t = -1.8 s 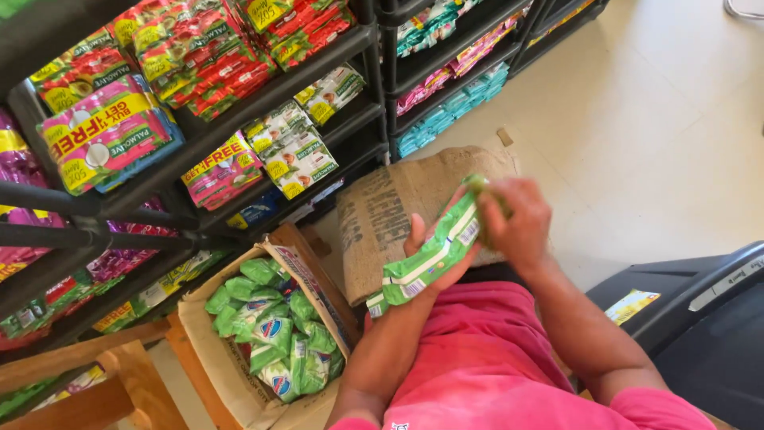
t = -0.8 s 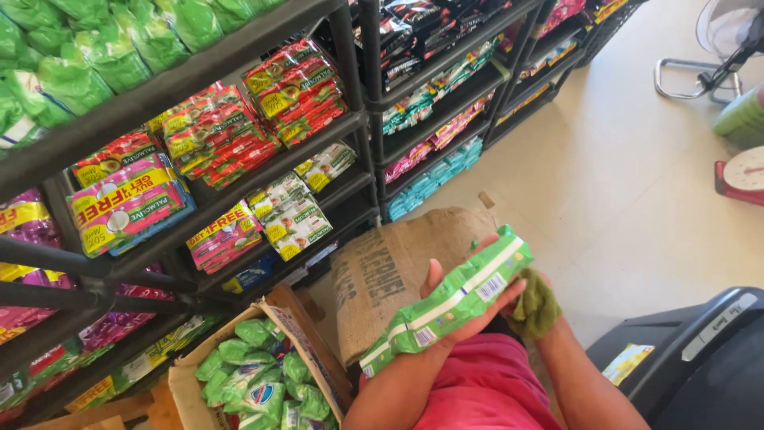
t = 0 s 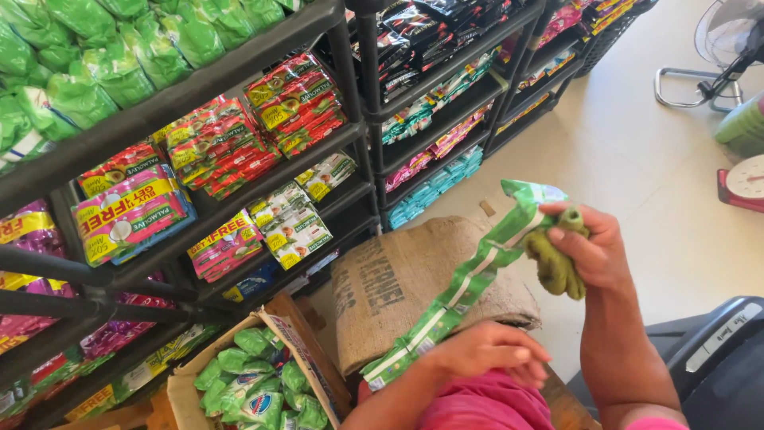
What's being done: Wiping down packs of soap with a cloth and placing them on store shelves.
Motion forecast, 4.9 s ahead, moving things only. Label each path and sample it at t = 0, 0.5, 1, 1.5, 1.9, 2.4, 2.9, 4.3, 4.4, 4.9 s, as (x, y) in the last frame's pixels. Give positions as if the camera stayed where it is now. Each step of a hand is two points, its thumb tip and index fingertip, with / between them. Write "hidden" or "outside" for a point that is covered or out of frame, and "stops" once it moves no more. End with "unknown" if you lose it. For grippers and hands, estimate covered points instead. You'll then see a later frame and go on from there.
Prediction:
strip of green Safeguard soap packs: (480, 270) (472, 284) (459, 304) (437, 264) (435, 317) (424, 286) (423, 277) (448, 303) stops
olive green cloth: (556, 260) (523, 336) (505, 261) (427, 302) (418, 252) (417, 334) (414, 308) (458, 233) stops
left hand: (524, 355)/(543, 359) (472, 241)/(472, 250) (442, 265)/(463, 248) (409, 272)/(443, 268) (405, 270)/(429, 250) (371, 277)/(410, 243) (371, 279)/(410, 240) (425, 268)/(452, 253) (416, 265)/(448, 242) (401, 267)/(443, 251)
right hand: (553, 237)/(543, 212) (511, 326)/(492, 301) (492, 233)/(481, 218) (418, 325)/(421, 308) (418, 259)/(419, 246) (415, 333)/(417, 323) (418, 312)/(419, 307) (448, 235)/(452, 228) stops

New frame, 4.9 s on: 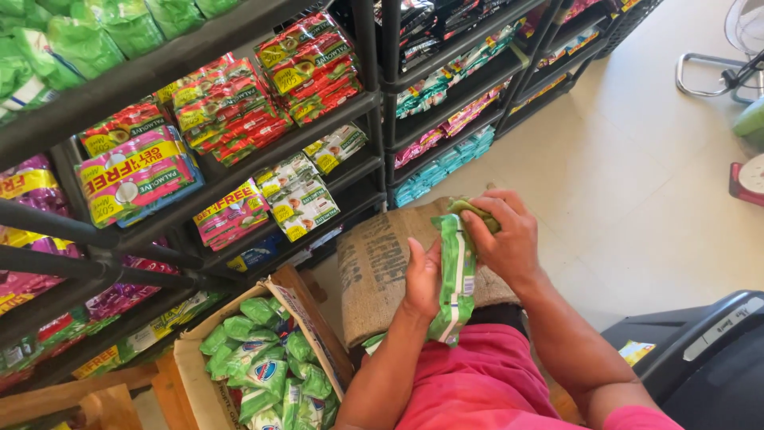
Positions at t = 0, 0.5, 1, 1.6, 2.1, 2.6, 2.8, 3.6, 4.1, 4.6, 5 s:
strip of green Safeguard soap packs: (456, 281) (442, 279) (437, 273) (443, 274) (441, 274) (444, 260) (445, 309) (452, 299) (449, 298) (450, 298) (438, 306)
olive green cloth: (473, 214) (454, 272) (444, 263) (462, 260) (471, 270) (466, 280) (459, 263) (461, 213) (457, 218) (457, 222) (445, 267)
left hand: (409, 241)/(453, 226) (426, 230)/(458, 235) (419, 229)/(470, 216) (430, 243)/(455, 231) (413, 247)/(443, 221) (424, 234)/(429, 199) (427, 239)/(445, 205) (419, 243)/(453, 214) (417, 250)/(448, 216) (418, 246)/(449, 213) (396, 241)/(431, 202)
right hand: (465, 212)/(469, 203) (443, 272)/(445, 261) (436, 262)/(437, 254) (452, 258)/(455, 250) (460, 268)/(463, 257) (458, 282)/(462, 266) (445, 263)/(450, 251) (451, 209)/(458, 199) (446, 215)/(453, 205) (446, 220)/(455, 213) (434, 263)/(442, 257)

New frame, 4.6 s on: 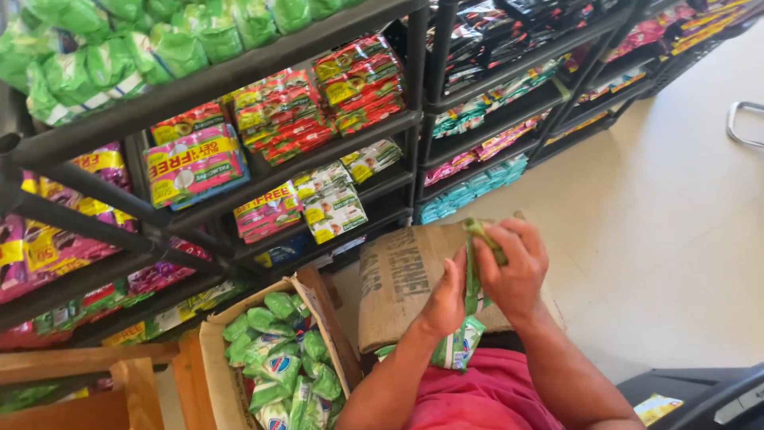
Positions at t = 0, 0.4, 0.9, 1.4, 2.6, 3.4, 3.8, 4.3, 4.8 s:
strip of green Safeguard soap packs: (469, 313) (457, 319) (468, 301) (440, 284) (438, 280) (438, 307) (435, 304) (439, 312) (449, 312)
olive green cloth: (485, 239) (467, 282) (492, 248) (467, 318) (496, 285) (437, 281) (442, 284) (448, 286) (465, 255)
left hand: (444, 258)/(476, 230) (423, 250)/(460, 218) (467, 261)/(476, 241) (410, 225)/(422, 195) (409, 223)/(439, 208) (430, 233)/(444, 213) (417, 234)/(432, 214) (426, 245)/(440, 222) (429, 252)/(455, 251)
right hand: (474, 236)/(483, 229) (457, 277)/(465, 272) (491, 225)/(488, 218) (456, 323)/(451, 292) (481, 278)/(492, 268) (439, 277)/(440, 262) (434, 288)/(438, 272) (442, 293)/(447, 274) (447, 269)/(468, 244)

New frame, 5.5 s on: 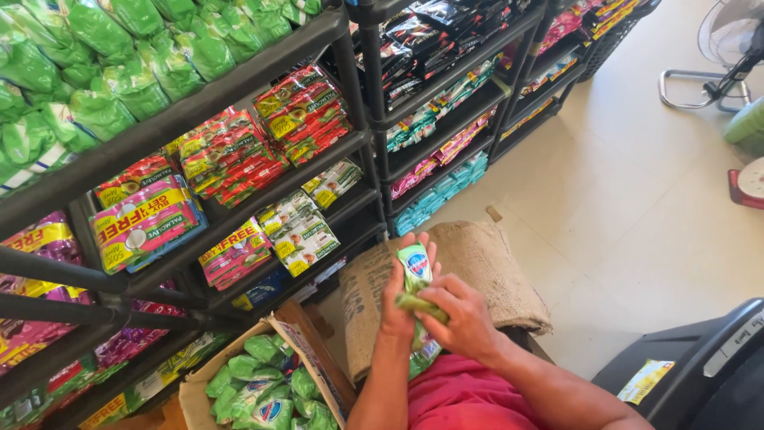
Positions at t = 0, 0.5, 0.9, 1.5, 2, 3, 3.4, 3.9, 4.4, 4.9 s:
strip of green Safeguard soap packs: (420, 325) (423, 317) (424, 303) (440, 305) (441, 310) (414, 280) (431, 333) (440, 318) (442, 332) (434, 335)
olive green cloth: (421, 306) (423, 289) (459, 322) (469, 285) (448, 245) (423, 304) (417, 260) (433, 242) (434, 260) (432, 278)
left hand: (398, 261)/(411, 235) (397, 264)/(405, 237) (391, 249)/(410, 222) (401, 261)/(448, 257) (402, 271)/(444, 257) (357, 268)/(414, 235) (376, 273)/(423, 251) (380, 264)/(435, 240) (395, 273)/(448, 253) (383, 275)/(435, 252)
right hand: (417, 307)/(417, 296) (420, 290)/(418, 282) (444, 328)/(430, 302) (450, 276)/(450, 255) (435, 253)/(455, 235) (417, 314)/(415, 297) (412, 270)/(412, 255) (427, 250)/(429, 232) (437, 270)/(436, 240) (430, 288)/(425, 263)

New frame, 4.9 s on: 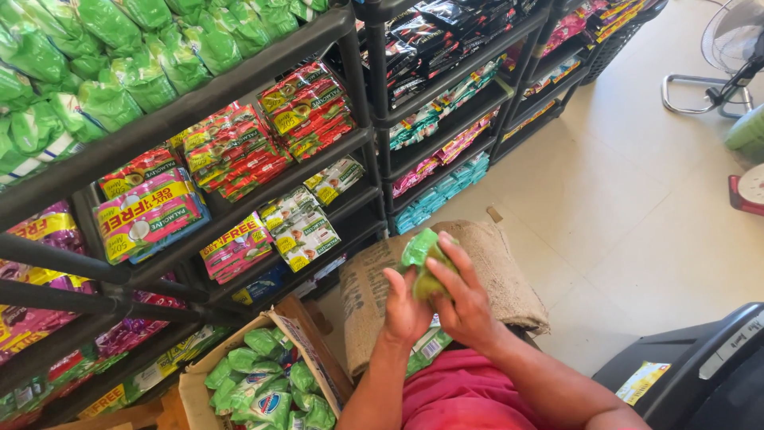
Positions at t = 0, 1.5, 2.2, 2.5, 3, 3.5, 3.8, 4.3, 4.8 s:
strip of green Safeguard soap packs: (432, 332) (474, 252) (439, 292) (438, 293) (431, 294) (441, 305) (426, 276) (443, 316) (432, 275)
olive green cloth: (432, 275) (540, 269) (473, 304) (466, 293) (450, 292) (438, 250) (427, 329) (438, 264) (439, 304)
left hand: (383, 272)/(435, 249) (367, 190)/(436, 128) (378, 222)/(422, 214) (397, 256)/(434, 244) (406, 261)/(441, 240) (421, 274)/(443, 263) (393, 260)/(425, 230) (398, 274)/(430, 262) (394, 265)/(436, 238)
right hand: (430, 285)/(426, 260) (539, 286)/(502, 240) (456, 295)/(446, 272) (449, 282)/(446, 257) (439, 303)/(445, 274) (440, 261)/(436, 237) (421, 342)/(419, 330) (428, 266)/(430, 251) (435, 308)/(430, 295)

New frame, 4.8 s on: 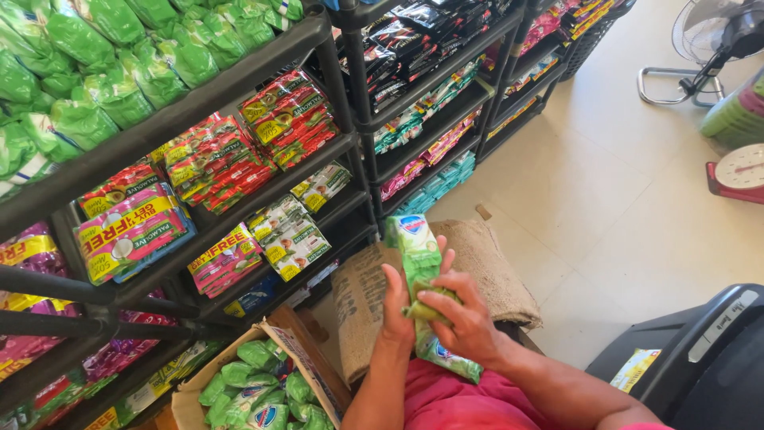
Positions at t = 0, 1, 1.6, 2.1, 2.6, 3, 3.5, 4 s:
strip of green Safeguard soap packs: (421, 275) (428, 264) (427, 268) (428, 286) (429, 299) (430, 304) (428, 305) (440, 311)
olive green cloth: (430, 303) (423, 292) (424, 287) (450, 321) (455, 313) (484, 341) (482, 349) (486, 325)
left hand: (383, 267)/(424, 238) (386, 270)/(435, 244) (389, 280)/(430, 260) (383, 265)/(429, 233) (389, 272)/(431, 250) (399, 266)/(442, 260) (401, 271)/(438, 270) (412, 298)/(452, 291)
right hand: (426, 308)/(420, 295) (417, 291)/(415, 280) (425, 290)/(420, 273) (447, 330)/(446, 313) (451, 321)/(445, 299) (475, 335)/(458, 319) (475, 349)/(443, 331) (478, 312)/(454, 293)

